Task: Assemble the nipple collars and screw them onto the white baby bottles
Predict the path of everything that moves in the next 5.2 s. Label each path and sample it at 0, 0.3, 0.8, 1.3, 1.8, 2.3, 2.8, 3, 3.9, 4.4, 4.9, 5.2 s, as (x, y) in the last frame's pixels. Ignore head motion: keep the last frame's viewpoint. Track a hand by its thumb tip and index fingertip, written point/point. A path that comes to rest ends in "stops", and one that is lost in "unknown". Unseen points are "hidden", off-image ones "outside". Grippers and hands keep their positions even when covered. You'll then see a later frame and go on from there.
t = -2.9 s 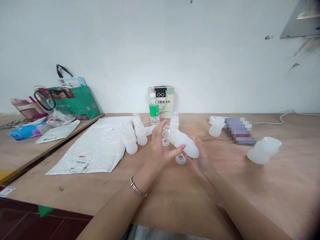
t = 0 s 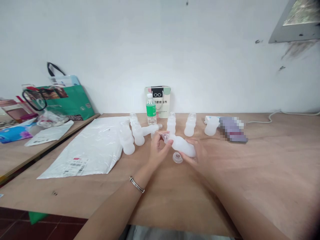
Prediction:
white baby bottle: (183, 146) (186, 146) (186, 148) (186, 147) (185, 146) (185, 146) (186, 147) (188, 149) (185, 148) (183, 157) (180, 156) (200, 138)
clear nipple collar: (167, 138) (168, 137) (169, 140) (170, 138) (171, 137) (172, 135) (172, 137) (173, 137) (170, 139) (166, 148) (169, 146) (209, 128)
clear dome cap: (155, 131) (155, 131) (155, 131) (155, 131) (155, 131) (155, 131) (155, 131) (155, 131) (146, 129) (161, 146) (166, 145) (212, 126)
left hand: (170, 140)/(168, 134) (172, 139)/(170, 135) (172, 143)/(170, 129) (169, 148)/(168, 130) (172, 139)/(171, 135) (172, 138)/(174, 132) (172, 138)/(174, 133) (175, 140)/(177, 136) (148, 129)/(145, 123) (163, 143)/(165, 141) (171, 148)/(174, 139) (171, 144)/(168, 128)
right hand: (182, 153)/(184, 141) (186, 153)/(187, 142) (184, 150)/(185, 145) (187, 149)/(186, 145) (184, 149)/(187, 142) (185, 149)/(190, 140) (184, 152)/(187, 147) (190, 146)/(191, 152) (185, 150)/(186, 147) (183, 159)/(184, 154) (178, 165)/(176, 154) (191, 142)/(198, 134)

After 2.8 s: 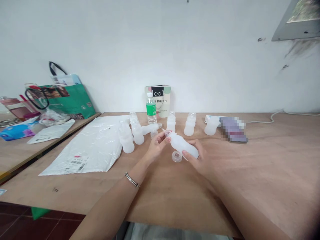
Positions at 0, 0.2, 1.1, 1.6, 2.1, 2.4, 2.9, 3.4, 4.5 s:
white baby bottle: (185, 146) (187, 148) (184, 147) (181, 156) (179, 155) (200, 137) (194, 134) stops
white baby bottle: (211, 125) (211, 125) (211, 125) (211, 125) (211, 125) (211, 125) (211, 125) hidden (175, 148)
clear nipple collar: (171, 136) (172, 136) (169, 138) (165, 147) (167, 145) (209, 128) (197, 124) stops
clear nipple collar: (177, 157) (177, 157) (177, 157) (177, 157) (177, 157) (177, 157) (175, 154) (175, 155) (169, 139)
clear dome cap: (154, 131) (154, 131) (145, 128) (160, 145) (164, 144) (212, 125) (198, 121) stops
left hand: (171, 137)/(174, 133) (174, 139)/(176, 135) (147, 128)/(145, 121) (162, 142)/(164, 140) (170, 147)/(173, 138) (170, 143)/(167, 127) (181, 157)/(180, 146) (181, 161)/(180, 153) (171, 140)/(169, 136)
right hand: (183, 151)/(187, 146) (189, 145)/(190, 151) (184, 149)/(185, 146) (182, 158)/(182, 153) (177, 164)/(175, 153) (190, 141)/(198, 134) (202, 132)/(208, 129) unknown

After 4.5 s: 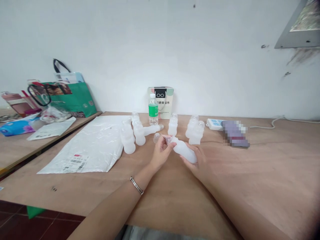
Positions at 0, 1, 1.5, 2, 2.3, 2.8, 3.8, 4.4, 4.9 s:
white baby bottle: (185, 151) (191, 156) (189, 156) (190, 154) (190, 150) (190, 149) (193, 150) (192, 151) (192, 153)
clear nipple collar: (172, 141) (173, 140) (171, 142) (174, 140) (173, 138) (173, 137) (171, 140) (170, 142) (169, 148)
clear dome cap: (157, 137) (157, 137) (157, 137) (157, 137) (157, 137) (157, 137) (156, 138) (164, 141) (165, 146)
left hand: (174, 142)/(172, 138) (175, 142)/(175, 139) (173, 140)/(168, 137) (175, 140)/(174, 140) (172, 139)/(173, 135) (171, 137)/(174, 135) (166, 143)/(166, 136) (167, 138)/(167, 136) (167, 142)/(173, 142)
right hand: (183, 157)/(185, 145) (183, 154)/(180, 149) (182, 156)/(179, 152) (185, 151)/(180, 154) (185, 152)/(188, 144) (186, 150)/(184, 149) (192, 145)/(185, 149) (193, 147)/(188, 149) (193, 153)/(191, 156)

